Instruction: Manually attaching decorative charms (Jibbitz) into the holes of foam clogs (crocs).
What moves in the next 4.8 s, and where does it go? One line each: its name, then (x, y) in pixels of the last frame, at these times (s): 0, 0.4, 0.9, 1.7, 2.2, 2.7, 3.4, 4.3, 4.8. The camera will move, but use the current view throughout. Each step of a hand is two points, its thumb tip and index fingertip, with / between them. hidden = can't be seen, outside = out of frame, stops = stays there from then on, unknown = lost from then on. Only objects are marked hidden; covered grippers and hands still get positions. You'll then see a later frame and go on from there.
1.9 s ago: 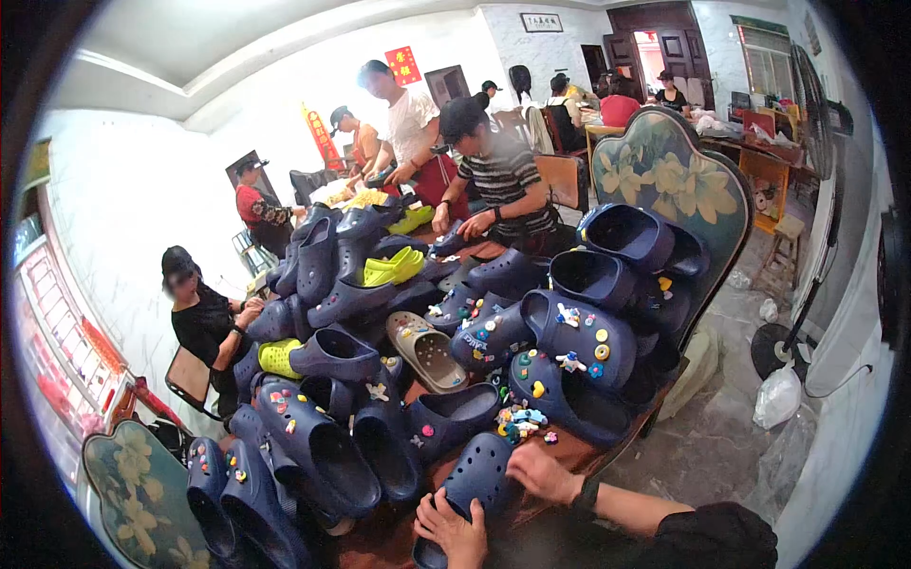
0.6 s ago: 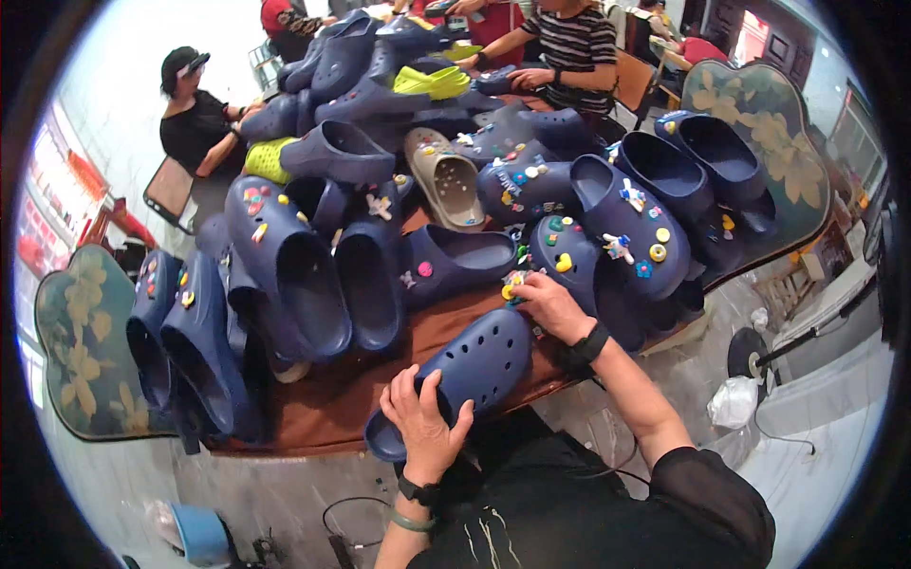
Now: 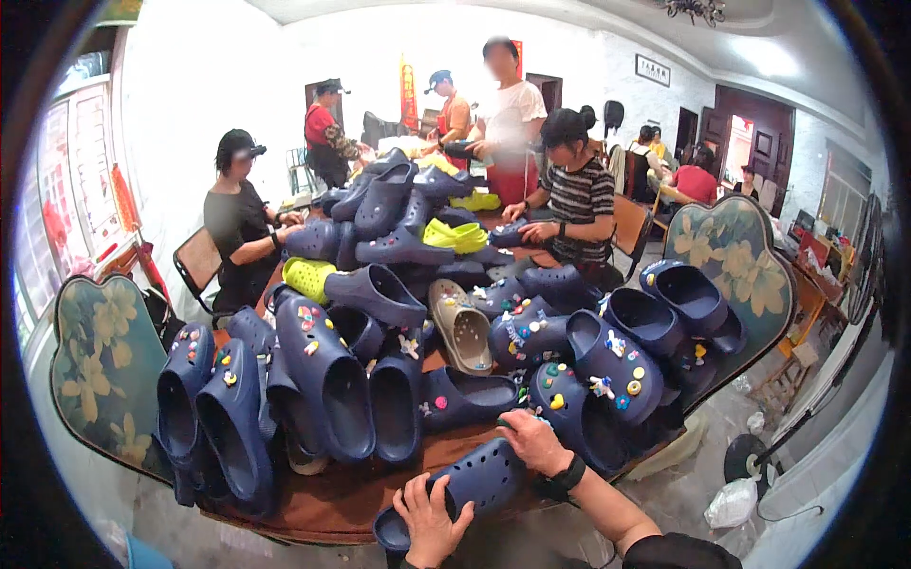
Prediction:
green charm: hidden (510, 416) (493, 427) (464, 445) (465, 451) (487, 425) (467, 467) hidden hidden
right hand: (500, 432)/(501, 421) (504, 429)/(502, 418) (461, 466)/(459, 454) (472, 448)/(463, 438) (470, 452)/(468, 440) (492, 435)/(487, 427) (476, 472)/(470, 463) (473, 474)/(466, 463) (475, 476)/(472, 468)

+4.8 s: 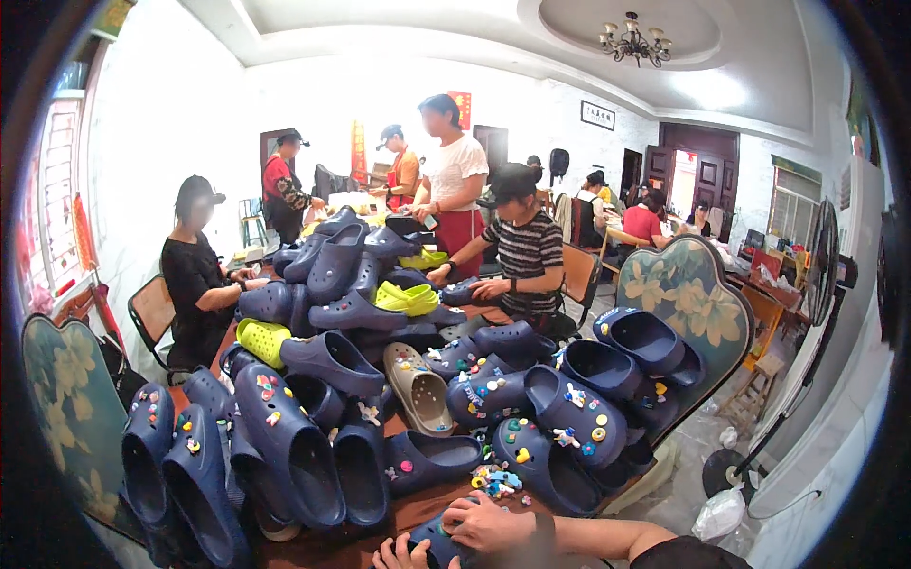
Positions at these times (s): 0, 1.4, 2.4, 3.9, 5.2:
right hand: (453, 539)/(448, 532) (444, 529)/(437, 516) (439, 530)/(424, 513) (508, 476)/(505, 469) (469, 556)/(456, 548)

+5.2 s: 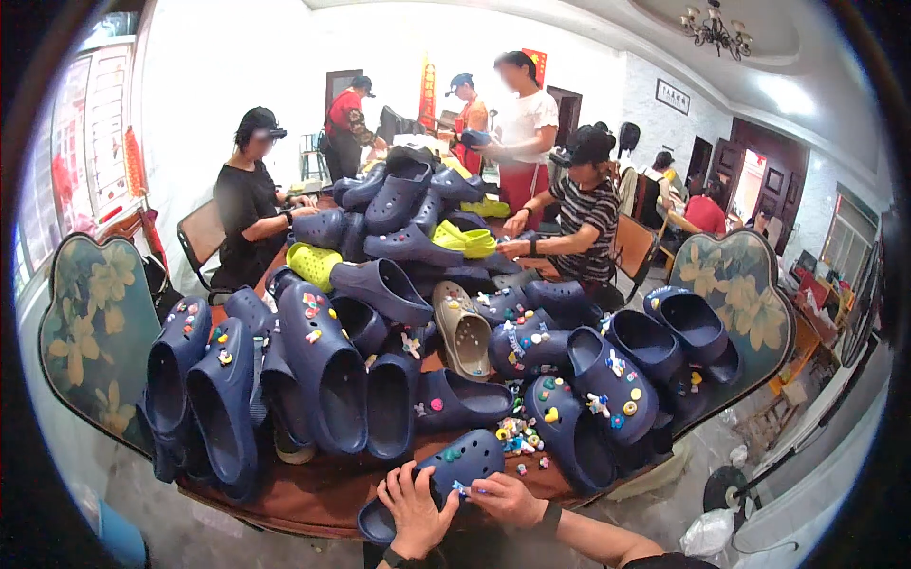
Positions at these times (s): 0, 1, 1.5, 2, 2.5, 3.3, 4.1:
small pink and blue charm: (521, 468) (521, 468) (521, 465) (520, 463) (520, 460) (476, 470) (478, 471)
left hand: (455, 496)/(429, 471) (462, 498)/(430, 467) (464, 494)/(428, 464) (457, 502)/(422, 472) (462, 487)/(432, 457) (457, 509)/(414, 462) (454, 512)/(410, 466)
right hand: (475, 503)/(466, 492) (494, 506)/(473, 496) (487, 491)/(468, 484) (512, 478)/(514, 462) (522, 465)/(521, 459) (486, 488)/(479, 471) (509, 429)/(509, 422)

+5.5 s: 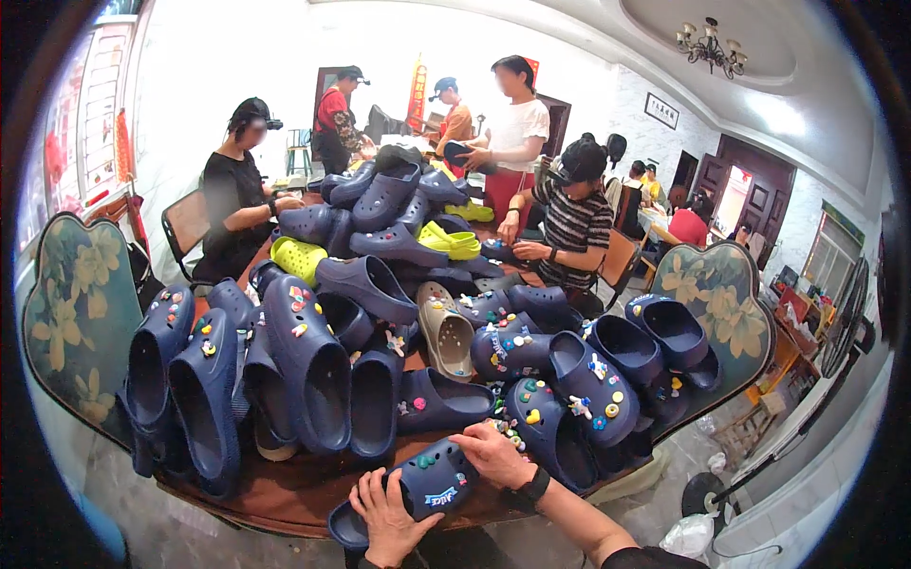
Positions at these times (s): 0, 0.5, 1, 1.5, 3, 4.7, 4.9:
blue flower charm: hidden hidden hidden hidden (483, 445) (461, 462) (458, 461)
right hand: (464, 449)/(456, 434) (463, 449)/(456, 433) (464, 438)/(459, 431) (454, 452)/(449, 442) (498, 448)/(498, 438) (463, 455)/(468, 436) (458, 463)/(464, 441)

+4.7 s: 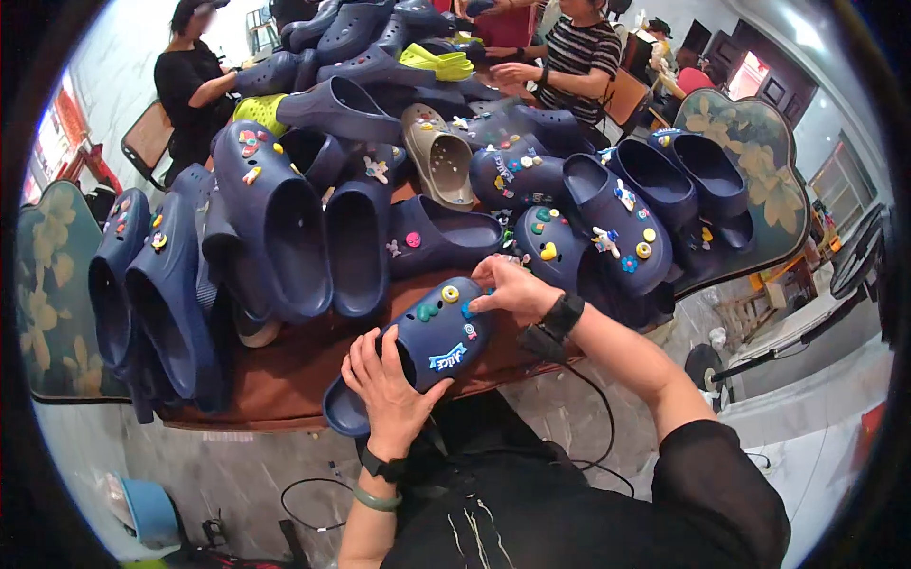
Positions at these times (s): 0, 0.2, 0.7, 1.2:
navy foam clog: (417, 346) (416, 340) (426, 341) (428, 331)
right hand: (469, 300)/(473, 276) (464, 310)/(468, 284) (459, 309)/(460, 293) (485, 295)/(499, 271)

